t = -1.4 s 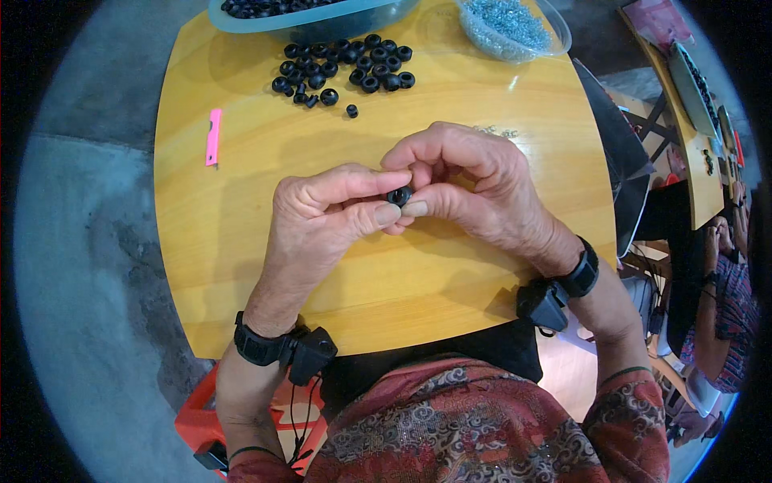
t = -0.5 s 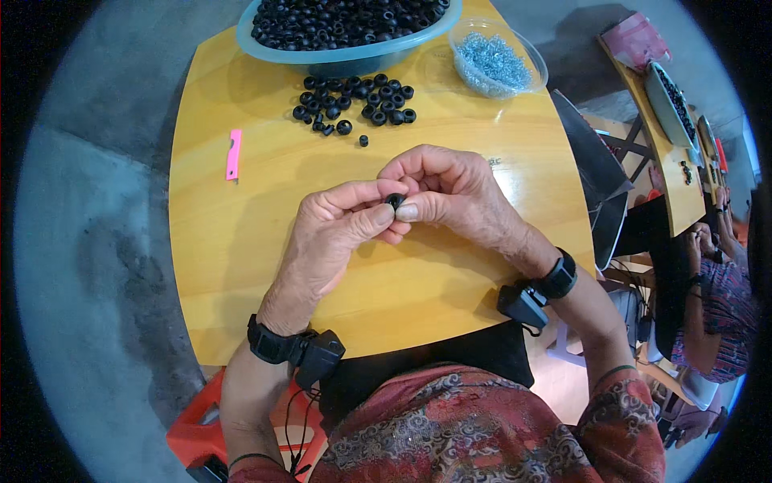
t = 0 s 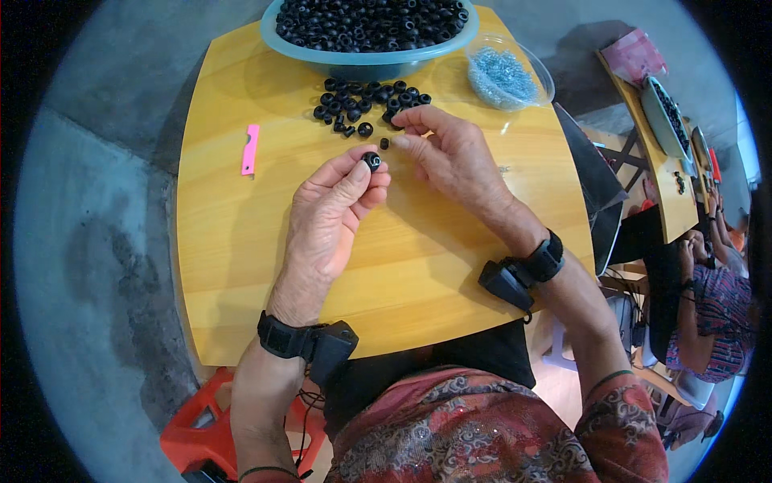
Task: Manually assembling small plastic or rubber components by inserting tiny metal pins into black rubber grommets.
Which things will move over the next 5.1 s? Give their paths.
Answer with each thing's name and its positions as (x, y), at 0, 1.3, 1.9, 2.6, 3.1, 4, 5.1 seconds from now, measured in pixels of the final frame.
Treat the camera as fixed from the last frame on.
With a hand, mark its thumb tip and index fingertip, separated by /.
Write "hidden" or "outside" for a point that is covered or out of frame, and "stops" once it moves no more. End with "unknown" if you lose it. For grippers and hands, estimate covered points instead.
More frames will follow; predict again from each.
black round grommet: (372, 161) (389, 174) (388, 175) (399, 186) (402, 189) (401, 194) (403, 199)
small black plunger: (385, 144) (416, 180) (421, 182) (421, 187) (421, 195) hidden (420, 204)
small metal spring: (375, 161) (394, 177) (393, 177) hidden hidden hidden hidden
left hand: (362, 170)/(373, 150) (380, 181)/(390, 163) (378, 182)/(388, 161) (392, 194)/(399, 172) (399, 199)/(401, 173) (391, 194)/(402, 182) (396, 201)/(403, 186)
right hand: (398, 148)/(402, 126) (417, 187)/(406, 181) (429, 187)/(427, 170) (429, 196)/(428, 185) (426, 201)/(426, 188) unknown

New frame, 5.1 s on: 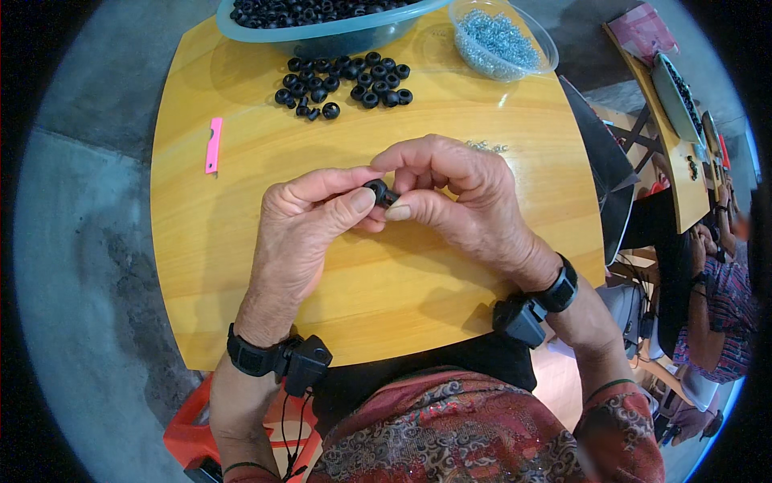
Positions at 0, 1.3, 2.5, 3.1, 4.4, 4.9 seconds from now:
black round grommet: (375, 191) (385, 209) (391, 222) (381, 196) (376, 198) (391, 224)
small black plunger: (391, 198) (395, 216) hidden (392, 206) (391, 207) (399, 229)
left hand: (366, 194)/(376, 175) (378, 208)/(388, 208) (383, 218)/(395, 240) (370, 196)/(386, 223) (376, 200)/(384, 226) (388, 225)/(391, 247)
right hand: (391, 210)/(386, 168) (393, 229)/(376, 194) (397, 236)/(379, 198) (395, 224)/(376, 180) (397, 233)/(375, 178) (399, 248)/(376, 202)

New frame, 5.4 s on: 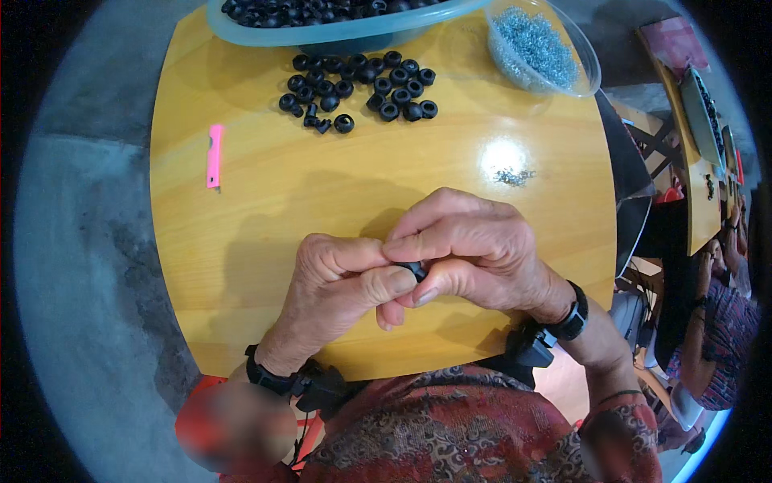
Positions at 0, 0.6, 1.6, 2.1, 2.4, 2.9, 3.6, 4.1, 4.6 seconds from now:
black round grommet: (409, 270) (396, 231) (329, 189) (353, 197) (360, 196) (386, 208) stops
small black plunger: (420, 274) (411, 233) (340, 195) (367, 205) (376, 202) (404, 212) (403, 212) (404, 205) (395, 210)
left hand: (412, 275)/(416, 281) (392, 233)/(410, 245) (308, 187)/(338, 196) (332, 198)/(364, 209) (346, 196)/(373, 205) (378, 214)/(400, 215) (382, 209)/(397, 220) (370, 203)/(390, 219) (371, 202)/(390, 217)
right hand: (420, 310)/(399, 252) (407, 254)/(391, 218) (456, 203)/(459, 191) (486, 153)/(492, 146) (481, 152)/(488, 144) (413, 225)/(418, 203) (415, 224)/(420, 209) (411, 221)/(417, 203) (412, 220)/(413, 204)

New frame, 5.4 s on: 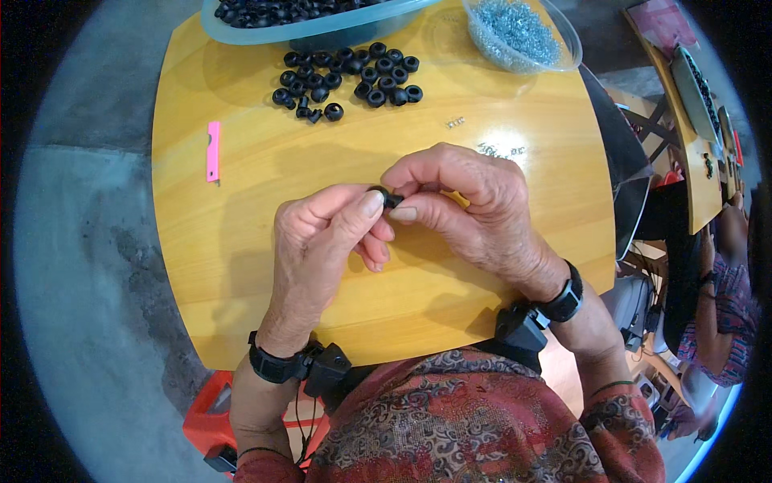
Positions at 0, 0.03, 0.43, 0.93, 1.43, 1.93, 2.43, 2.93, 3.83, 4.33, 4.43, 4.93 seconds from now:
black round grommet: (379, 197) (379, 197) (385, 213) (389, 231) (384, 220) (397, 223) (619, 160) hidden hidden hidden hidden hidden
small black plunger: (394, 200) (395, 201) (396, 219) (397, 223) (398, 226) (411, 227) (626, 164) hidden hidden hidden hidden hidden
black round grommet: (333, 112) (333, 112) (333, 112) (333, 112) (333, 112) (333, 112) (333, 112) (333, 112) (349, 140) (346, 164) (347, 165) (363, 170)
small metal spring: (455, 123) (455, 123) (455, 123) (455, 123) (455, 123) (455, 123) (455, 123) (455, 123) (455, 123) (455, 123) (455, 123) (427, 149)
left hand: (371, 196)/(388, 210) (372, 198)/(389, 211) (380, 210)/(388, 230) (388, 233)/(391, 255) (380, 222)/(393, 249) (394, 229)/(392, 240) (329, 184)/(338, 195) (306, 153)/(305, 135) (342, 155)/(336, 134) (345, 179)/(339, 155) (345, 180)/(339, 156) (366, 185)/(364, 159)
right hand: (400, 209)/(401, 185) (400, 210)/(402, 186) (401, 230)/(390, 201) (400, 242)/(398, 223) (406, 254)/(393, 210) (411, 259)/(397, 217) (626, 177)/(621, 157) (641, 185)/(636, 151) (395, 206)/(389, 196) (442, 161)/(438, 147) (483, 118)/(483, 104) (475, 126)/(479, 123)

